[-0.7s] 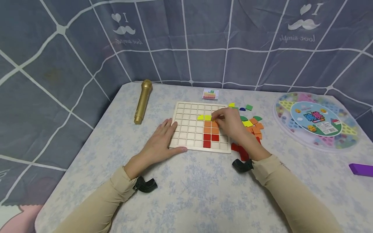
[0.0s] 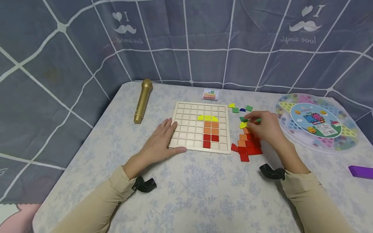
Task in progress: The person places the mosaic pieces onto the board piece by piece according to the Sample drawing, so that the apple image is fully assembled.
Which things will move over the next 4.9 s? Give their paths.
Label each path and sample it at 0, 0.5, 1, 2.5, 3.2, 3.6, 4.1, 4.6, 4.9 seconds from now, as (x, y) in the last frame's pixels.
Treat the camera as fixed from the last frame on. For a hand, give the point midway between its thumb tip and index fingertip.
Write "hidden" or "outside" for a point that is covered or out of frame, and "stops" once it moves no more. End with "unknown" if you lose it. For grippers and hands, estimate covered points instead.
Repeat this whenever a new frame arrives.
yellow square tile: (248, 124) (248, 124) (251, 124) (186, 116) stops
right hand: (243, 121) (245, 124) (245, 125) (183, 113) (191, 117) (217, 119) (244, 126) (239, 125) (236, 125)

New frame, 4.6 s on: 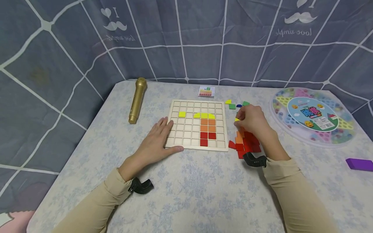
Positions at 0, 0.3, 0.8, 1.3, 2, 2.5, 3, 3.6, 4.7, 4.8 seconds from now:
yellow quarter-circle tile: (237, 120) (236, 120) (226, 118) (191, 108) (175, 115) stops
yellow wedge tile: (228, 102) (228, 102) (228, 102) (228, 102) (228, 102) (228, 102) (229, 99) (231, 101) (188, 114) (187, 115)
right hand: (235, 122) (232, 122) (224, 114) (190, 105) (172, 112) (186, 106) (224, 98) (227, 101) (189, 112) (188, 112)

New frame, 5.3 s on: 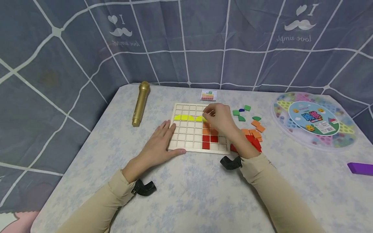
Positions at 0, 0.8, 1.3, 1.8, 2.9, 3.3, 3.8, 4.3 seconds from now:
green square tile: (236, 113) (235, 113) (233, 112) (219, 110) (199, 113) stops
right hand: (202, 114) (231, 112) (230, 112) (219, 109) (199, 110) (198, 114) (228, 103) (245, 106)

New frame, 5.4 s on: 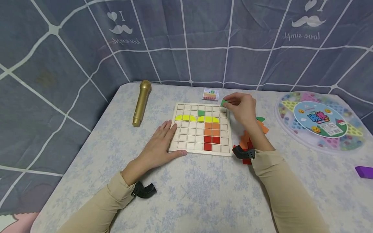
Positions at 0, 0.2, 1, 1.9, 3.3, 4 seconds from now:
green square tile: (224, 103) (216, 107) (208, 109) stops
blue semicircle tile: (245, 110) (245, 110) (245, 110) (245, 110) (240, 108) (213, 105)
right hand: (223, 101) (216, 105) (207, 110) (218, 106) (238, 109) (210, 105)

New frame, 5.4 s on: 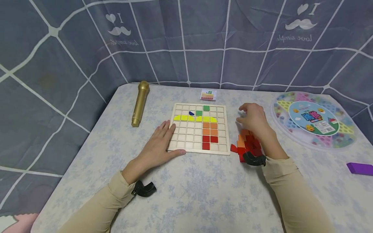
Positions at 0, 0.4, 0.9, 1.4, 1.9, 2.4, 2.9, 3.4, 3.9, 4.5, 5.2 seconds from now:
green quarter-circle tile: hidden (242, 118) (236, 115) (207, 101) (199, 108) stops
green quarter-circle tile: (256, 118) (256, 118) (256, 118) (256, 118) (256, 118) (256, 118) (255, 118) (254, 117) (251, 117) (243, 114) (214, 111)
right hand: (236, 114) (240, 117) (234, 114) (206, 102) (197, 105) (212, 106) (245, 109) (252, 116) (247, 116) (242, 111) (214, 110)

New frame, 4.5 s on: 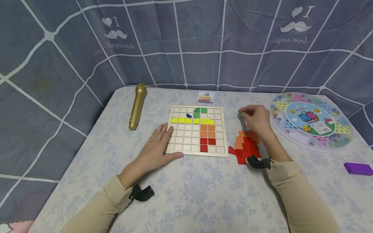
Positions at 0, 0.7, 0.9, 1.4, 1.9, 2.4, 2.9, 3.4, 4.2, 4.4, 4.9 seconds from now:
green quarter-circle tile: (240, 115) (211, 113) (205, 115) (204, 115) (203, 115) (203, 115) (203, 115) (203, 115) (203, 115) hidden hidden
orange square tile: (252, 125) (252, 125) (252, 125) (252, 125) (252, 125) (250, 125) (250, 125) (240, 123) (209, 121) (202, 125) (196, 128)
right hand: (239, 112) (211, 112) (206, 112) (206, 111) (204, 115) (233, 121) (247, 124) (236, 122) (205, 121) (198, 124) (191, 129)

